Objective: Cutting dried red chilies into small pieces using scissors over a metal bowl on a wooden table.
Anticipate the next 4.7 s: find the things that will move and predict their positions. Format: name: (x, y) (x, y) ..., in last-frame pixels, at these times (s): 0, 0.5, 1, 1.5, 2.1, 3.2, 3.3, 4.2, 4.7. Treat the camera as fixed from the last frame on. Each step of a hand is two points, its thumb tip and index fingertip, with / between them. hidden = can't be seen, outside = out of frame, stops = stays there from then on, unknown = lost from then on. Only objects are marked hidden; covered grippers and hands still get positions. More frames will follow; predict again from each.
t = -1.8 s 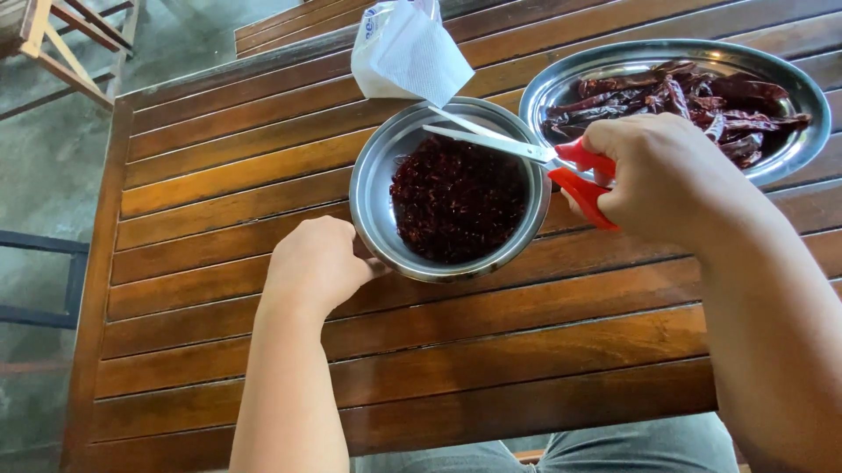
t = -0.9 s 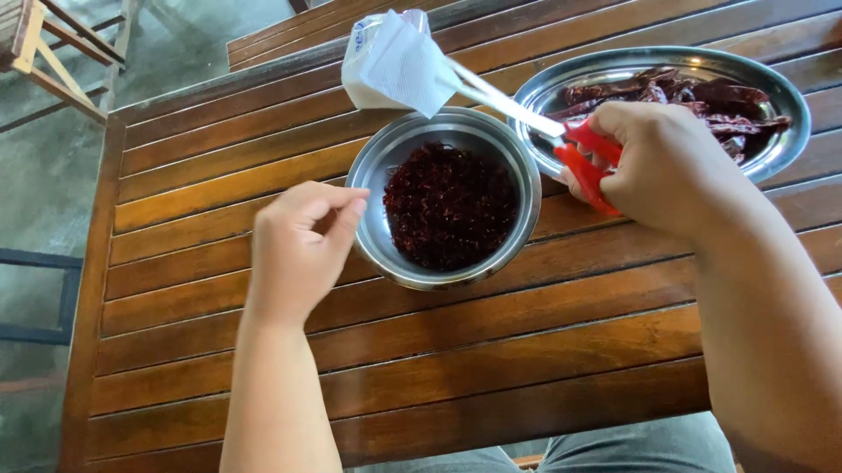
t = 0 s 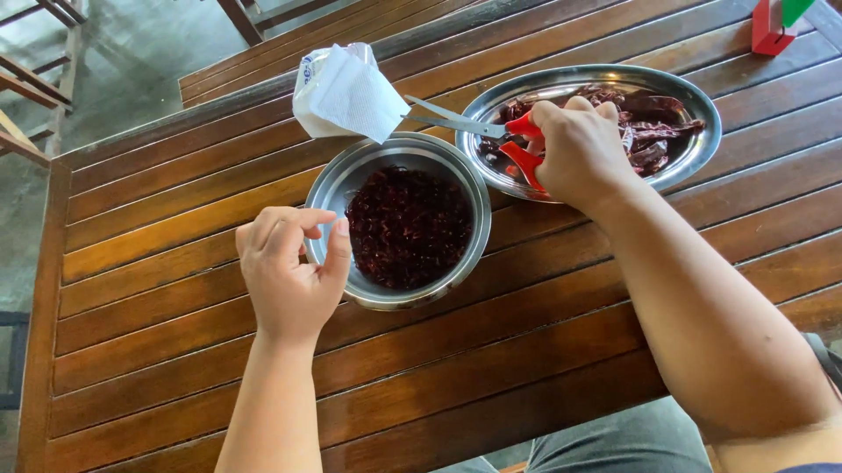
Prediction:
red-handled scissors: (497, 133) (459, 177) (460, 192) (450, 202) (434, 227) (440, 227) stops
dried red chili: hidden (435, 210) (422, 238) (400, 243) (365, 235) hidden hidden hidden (376, 230)
left hand: (344, 218)/(335, 219) (408, 251)/(388, 213) (410, 247)/(407, 241) (413, 243)/(413, 237) (378, 247)/(382, 230) (379, 243)/(382, 229) stops
right hand: (532, 168)/(531, 140) (460, 222)/(462, 184) (447, 240)/(444, 197) (442, 255)/(442, 211) (453, 273)/(459, 224) (471, 249)/(474, 220) (470, 244)/(478, 221) (472, 246)/(468, 220) (472, 242)/(481, 227)

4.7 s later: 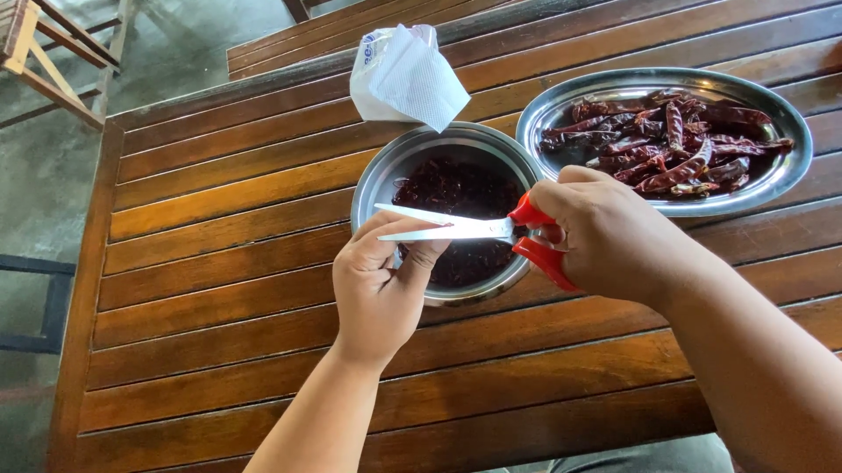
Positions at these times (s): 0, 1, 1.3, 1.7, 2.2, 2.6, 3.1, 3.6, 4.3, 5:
right hand: (528, 246)/(541, 231) (537, 256)/(540, 233) (537, 263)/(542, 238) (533, 272)/(545, 243) (531, 262)/(539, 235) (532, 257)/(530, 223) (532, 258)/(533, 219) (526, 252)/(531, 225) (544, 236)/(552, 226) (536, 258)/(544, 233)

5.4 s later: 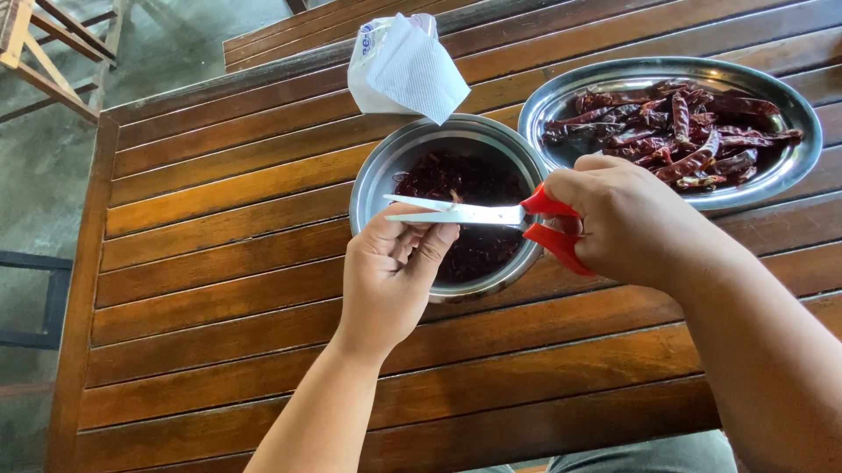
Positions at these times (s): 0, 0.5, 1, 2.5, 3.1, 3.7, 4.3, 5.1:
dried red chili: (441, 225) (453, 218) (453, 215) (454, 220) (455, 225) (455, 227) (459, 227) (455, 220)
left hand: (453, 232)/(455, 212) (455, 234)/(455, 217) (453, 233)/(450, 216) (458, 237)/(452, 222) (460, 242)/(455, 229) (459, 240)/(453, 232) (465, 244)/(456, 230) (456, 239)/(450, 226)
right hand: (541, 236)/(551, 216) (541, 252)/(560, 233) (547, 241)/(555, 223) (548, 245)/(577, 240) (549, 263)/(571, 246) (546, 268)/(571, 249) (542, 257)/(570, 247) (546, 253)/(578, 244)

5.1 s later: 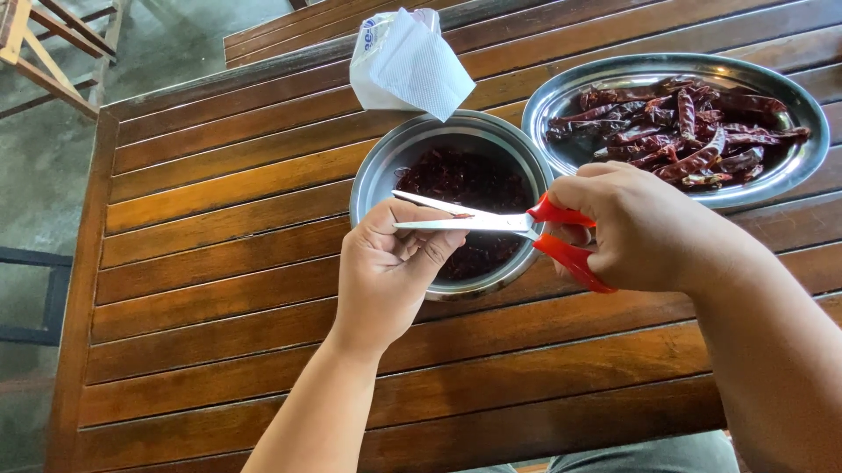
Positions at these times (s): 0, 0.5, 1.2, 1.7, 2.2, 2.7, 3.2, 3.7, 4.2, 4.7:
dried red chili: (459, 217) (449, 224) (457, 220) (457, 225) (450, 222) (456, 219) (457, 222) (444, 226) (453, 220) (453, 220)
right hand: (551, 251)/(583, 241) (553, 254)/(580, 241) (548, 261)/(577, 243) (549, 247)/(571, 234) (542, 265)/(568, 245) (551, 256)/(572, 243) (561, 260)/(563, 237) (561, 262)/(560, 240) (555, 261)/(574, 246) (554, 253)/(566, 233)

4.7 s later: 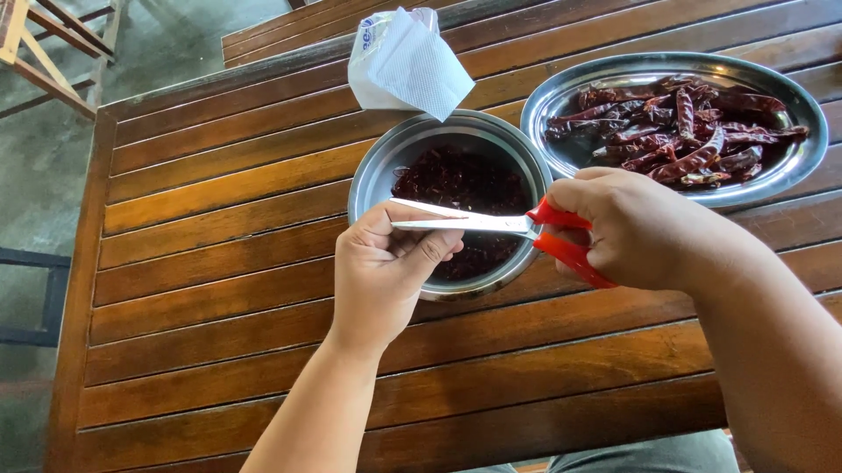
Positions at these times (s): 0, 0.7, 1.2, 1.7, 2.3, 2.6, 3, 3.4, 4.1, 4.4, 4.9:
left hand: (459, 234)/(453, 220) (449, 230)/(442, 222) (448, 231)/(444, 221) (455, 232)/(447, 222) (452, 236)/(449, 228) (456, 244)/(451, 234) (456, 243)/(451, 233) (455, 246)/(457, 234) (448, 235)/(441, 217) (434, 223)/(429, 209) (452, 236)/(446, 223)
right hand: (552, 253)/(564, 234) (556, 245)/(574, 229) (557, 266)/(556, 242) (553, 261)/(564, 245) (552, 265)/(553, 241) (549, 268)/(564, 253) (555, 268)/(555, 247) (563, 267)/(552, 242) (557, 254)/(567, 239) (547, 255)/(571, 239) (548, 257)/(562, 242)

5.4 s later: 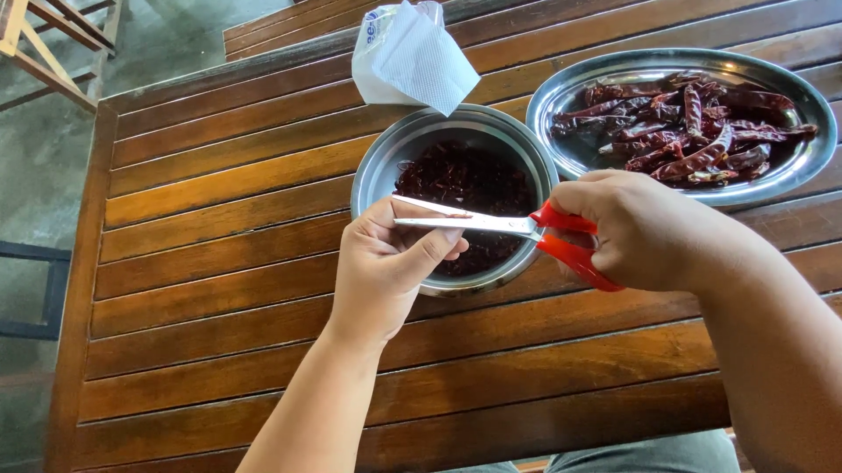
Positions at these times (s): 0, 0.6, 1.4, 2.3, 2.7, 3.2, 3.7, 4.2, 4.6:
red-handled scissors: (522, 226) (525, 229) (520, 241) (526, 228) (522, 232) (524, 231) (533, 208) (528, 212) (525, 221)
dried red chili: (458, 217) (460, 219) (466, 234) (452, 223) (463, 228) (462, 224) (449, 208) (449, 206) (470, 213)
left hand: (457, 234)/(452, 222) (457, 234)/(447, 224) (461, 248)/(458, 245) (455, 235)/(447, 222) (466, 238)/(460, 225) (461, 239)/(460, 229) (442, 221)/(443, 207) (447, 218)/(446, 207) (462, 232)/(458, 213)
right hand: (560, 252)/(559, 234) (562, 254)/(564, 237) (564, 284)/(553, 251) (560, 262)/(572, 245) (555, 265)/(569, 245) (569, 256)/(568, 244) (570, 243)/(593, 230) (554, 245)/(587, 234) (559, 255)/(570, 238)

